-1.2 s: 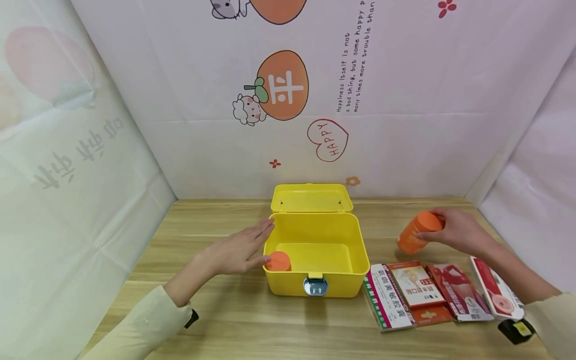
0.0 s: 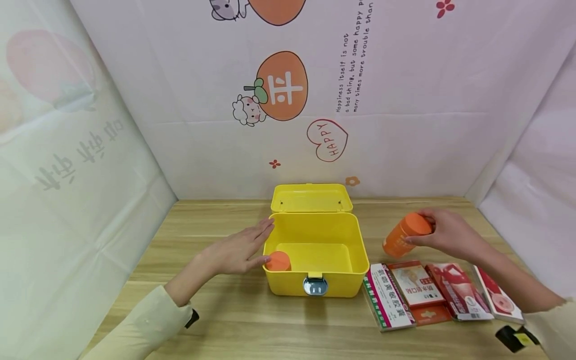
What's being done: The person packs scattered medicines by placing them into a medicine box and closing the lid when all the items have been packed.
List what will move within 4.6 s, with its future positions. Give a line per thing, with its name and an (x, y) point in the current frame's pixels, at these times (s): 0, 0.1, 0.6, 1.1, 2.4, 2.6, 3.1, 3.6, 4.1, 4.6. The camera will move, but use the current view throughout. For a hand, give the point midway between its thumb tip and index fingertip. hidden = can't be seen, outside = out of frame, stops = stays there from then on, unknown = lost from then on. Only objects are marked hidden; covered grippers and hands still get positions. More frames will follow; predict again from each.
orange medicine bottle: (407, 235) (406, 236) (402, 237) (397, 234) (380, 230) (377, 230) (367, 228) (355, 230) (346, 233) (335, 234)
right hand: (412, 231) (412, 231) (410, 231) (405, 229) (387, 226) (384, 226) (373, 226) (360, 226) (351, 230) (340, 232)

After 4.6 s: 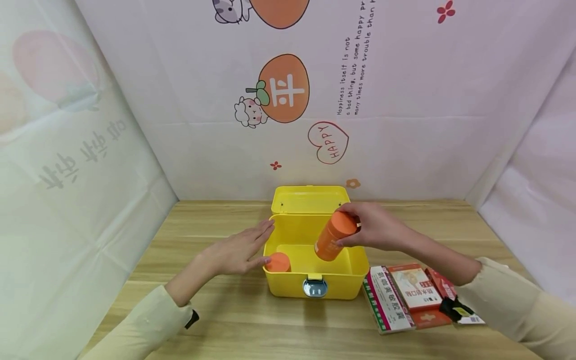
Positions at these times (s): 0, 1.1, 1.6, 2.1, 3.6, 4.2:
orange medicine bottle: (335, 236) (315, 237) (304, 237) (299, 234) (281, 241) (278, 242)
right hand: (341, 234) (320, 235) (310, 235) (303, 232) (285, 242) (281, 245)

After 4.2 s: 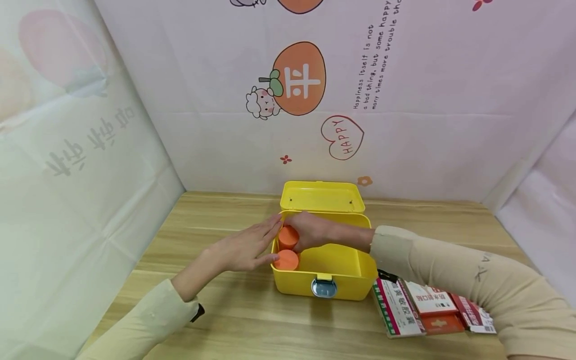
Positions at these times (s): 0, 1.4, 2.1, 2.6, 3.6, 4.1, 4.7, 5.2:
right hand: (291, 243) (320, 231) (369, 228) (409, 231) (442, 247) (456, 253) (467, 259) (479, 262)

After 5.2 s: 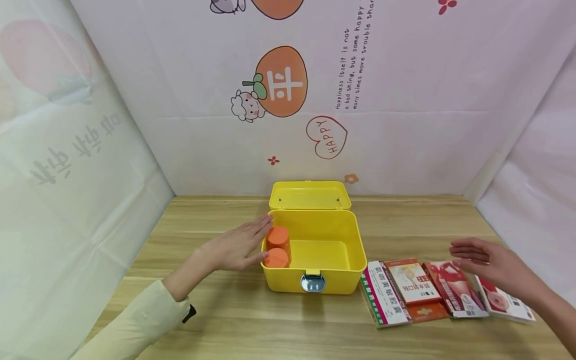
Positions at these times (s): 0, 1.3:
right hand: (458, 253) (493, 265)

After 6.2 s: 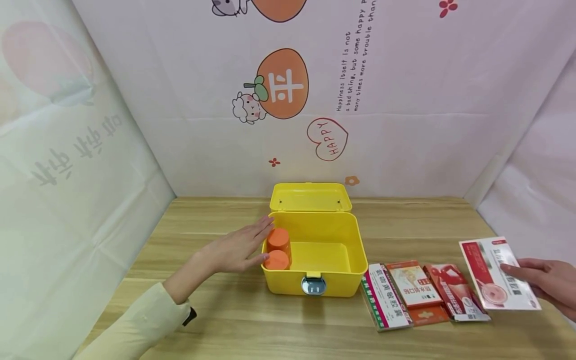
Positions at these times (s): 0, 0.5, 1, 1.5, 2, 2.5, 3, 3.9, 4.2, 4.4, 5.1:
white and red capsule box: hidden hidden (481, 271) (471, 270) (458, 271) (446, 272) (435, 269) (419, 269) (413, 267) (409, 265) (396, 258)

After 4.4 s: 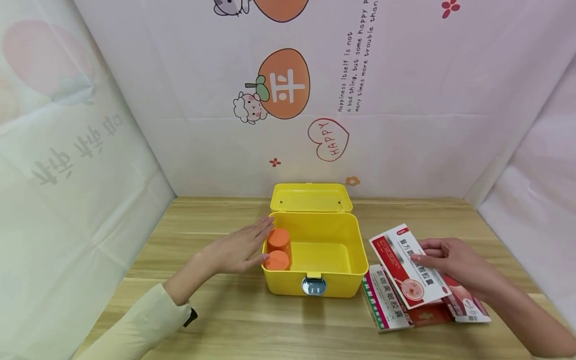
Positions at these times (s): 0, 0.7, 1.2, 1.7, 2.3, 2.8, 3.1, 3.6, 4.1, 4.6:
white and red capsule box: (409, 266) (397, 259) (388, 255) (378, 250) (369, 241) (359, 237) (355, 236) (347, 230) (342, 229) (336, 233)
right hand: (417, 252) (403, 247) (392, 245) (382, 237) (373, 229) (367, 225) (363, 224) (356, 217) (351, 217) (344, 223)

